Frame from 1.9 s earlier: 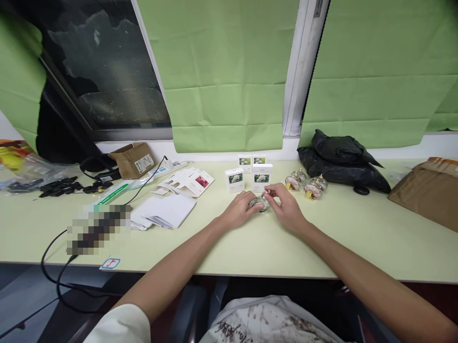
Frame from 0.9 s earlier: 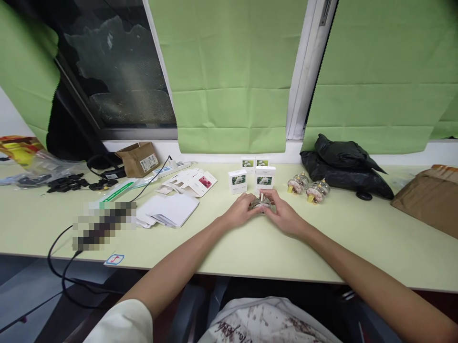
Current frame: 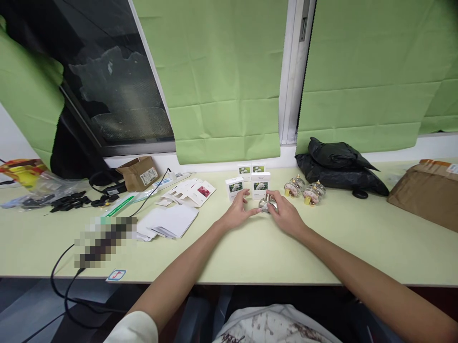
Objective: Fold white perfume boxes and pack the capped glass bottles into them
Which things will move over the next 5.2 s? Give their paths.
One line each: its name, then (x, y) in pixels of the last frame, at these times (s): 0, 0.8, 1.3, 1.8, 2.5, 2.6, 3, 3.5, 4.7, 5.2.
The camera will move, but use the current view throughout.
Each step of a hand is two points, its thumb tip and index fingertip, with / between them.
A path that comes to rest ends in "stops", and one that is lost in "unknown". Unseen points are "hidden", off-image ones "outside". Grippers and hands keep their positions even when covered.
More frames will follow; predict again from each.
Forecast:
capped clear glass perfume bottle: (267, 205) (275, 194) (274, 190) (274, 190) (265, 195) (263, 195) (263, 196) (267, 192) stops
white perfume box with green picture: (260, 185) (260, 185) (260, 197) (257, 199) stops
left hand: (260, 210)/(250, 191) (259, 207)/(252, 189) (255, 201)/(249, 193) (248, 204)/(254, 194) (249, 204)/(254, 194) (248, 203)/(253, 194) (249, 203)/(254, 195) (253, 211)/(251, 199) (265, 215)/(254, 190) (260, 203)/(255, 196)
right hand: (270, 204)/(266, 193) (280, 198)/(276, 180) (271, 202)/(269, 187) (283, 192)/(291, 177) (273, 200)/(274, 189) (274, 200)/(273, 189) (272, 201)/(268, 188) (273, 197)/(278, 188) (271, 199)/(275, 189) (274, 199)/(276, 183)

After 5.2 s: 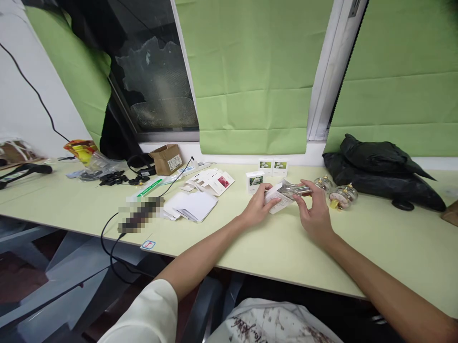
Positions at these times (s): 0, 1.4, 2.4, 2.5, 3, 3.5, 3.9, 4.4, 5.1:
left hand: (280, 199)/(275, 191) (289, 212)/(285, 198) (288, 209)/(284, 197) (288, 209)/(284, 198) (282, 207)/(270, 191) (285, 208)/(279, 199) (284, 208)/(279, 198) (283, 206)/(273, 191) (282, 205)/(268, 191)
right hand: (297, 197)/(301, 181) (290, 201)/(289, 185) (283, 204)/(284, 199) (284, 204)/(285, 199) (284, 205)/(283, 198) (289, 201)/(297, 189) (291, 200)/(295, 191) (296, 197)/(295, 197) (295, 198)/(292, 197)

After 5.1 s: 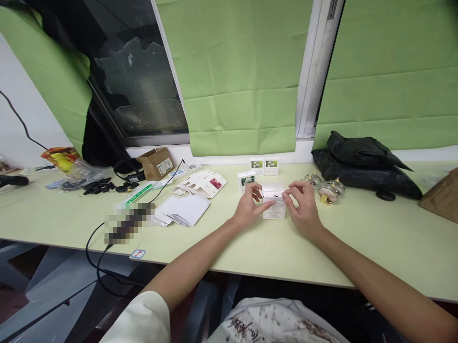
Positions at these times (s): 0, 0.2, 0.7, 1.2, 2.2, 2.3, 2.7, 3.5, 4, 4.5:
left hand: (274, 203)/(260, 190) (274, 203)/(264, 194) (274, 204)/(268, 195) (273, 203)/(267, 196) (271, 200)/(270, 193) (271, 201)/(267, 194) (266, 196)/(269, 193) (266, 198)/(262, 190) (270, 204)/(266, 190) (267, 203)/(266, 188)
right hand: (286, 195)/(283, 195) (287, 195)/(284, 195) (288, 196)/(284, 196) (286, 197)/(281, 195) (289, 194)/(287, 182) (287, 195)/(282, 188) (286, 197)/(279, 193) (278, 203)/(278, 193) (277, 203)/(282, 186) (277, 201)/(278, 194)

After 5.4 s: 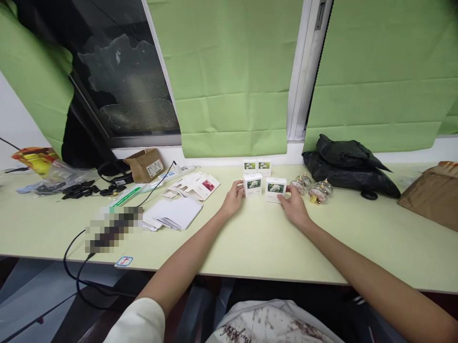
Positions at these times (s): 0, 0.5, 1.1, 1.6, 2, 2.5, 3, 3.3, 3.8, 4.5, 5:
white perfume box with green picture: (276, 190) (273, 190) (273, 190) (273, 189) (274, 189) (273, 189) (268, 184) (266, 173) stops
white perfume box with green picture: (253, 186) (255, 188) (253, 189) (254, 189) (255, 189) (254, 189) (250, 183) (251, 174) stops
left hand: (244, 190)/(245, 183) (252, 194)/(250, 187) (248, 196)/(249, 187) (248, 194)/(243, 190) (250, 196)/(244, 191) (249, 195)/(243, 190) (248, 190)/(244, 184) (247, 183)/(246, 175) (245, 188)/(244, 177) stops
right hand: (280, 194)/(283, 189) (276, 195)/(279, 191) (278, 195)/(278, 188) (278, 197)/(284, 193) (278, 197)/(284, 195) (279, 198)/(282, 196) (273, 192)/(273, 191) (270, 186)/(268, 179) (270, 185)/(268, 180) (266, 191)/(265, 192) (265, 193)/(265, 194)

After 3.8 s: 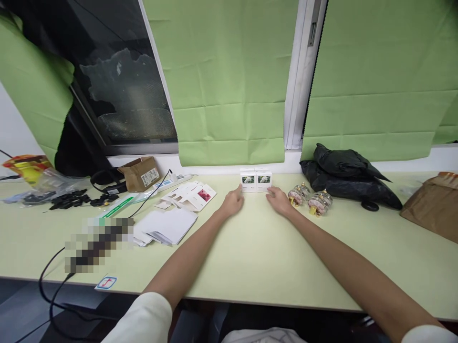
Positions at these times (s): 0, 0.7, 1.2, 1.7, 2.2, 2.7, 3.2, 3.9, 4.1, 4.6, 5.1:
white perfume box with red picture: (202, 197) (202, 197) (202, 197) (202, 197) (202, 197) (202, 197) (202, 197) (203, 195) (204, 194) (207, 195) (239, 207)
plain white cardboard insert: hidden hidden hidden hidden hidden hidden hidden hidden hidden (174, 224) (191, 225)
left hand: (243, 198)/(242, 186) (244, 198)/(245, 198) (244, 200)/(245, 199) (241, 198)/(241, 199) (241, 200)/(242, 199) (236, 205)/(237, 203) (234, 204)/(235, 202) (211, 198)/(207, 192) (210, 199)/(205, 191) (214, 197)/(207, 193) (242, 203)/(238, 205)
right hand: (268, 194)/(266, 189) (264, 200)/(263, 202) stops

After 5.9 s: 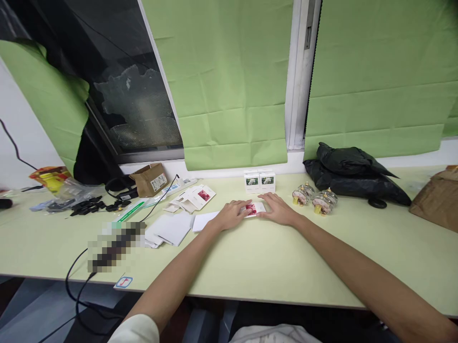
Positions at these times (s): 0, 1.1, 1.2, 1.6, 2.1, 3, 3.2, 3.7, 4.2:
white perfume box with red picture: (250, 210) (265, 214) (265, 213) (266, 212) (262, 208) stops
left hand: (250, 210)/(252, 201) (259, 214)/(264, 212) (260, 214)/(264, 211) (260, 229)/(264, 208) (261, 221)/(262, 201) (255, 214)/(262, 205) (257, 222)/(264, 202) (258, 217)/(264, 204) (261, 215)/(266, 204)
right hand: (258, 214)/(258, 197) (277, 204)/(269, 196) (273, 206)/(268, 198) (273, 205)/(272, 198) (272, 207)/(268, 192) (270, 212)/(269, 195) (270, 212)/(268, 195) (271, 215)/(266, 203) (272, 213)/(267, 201)

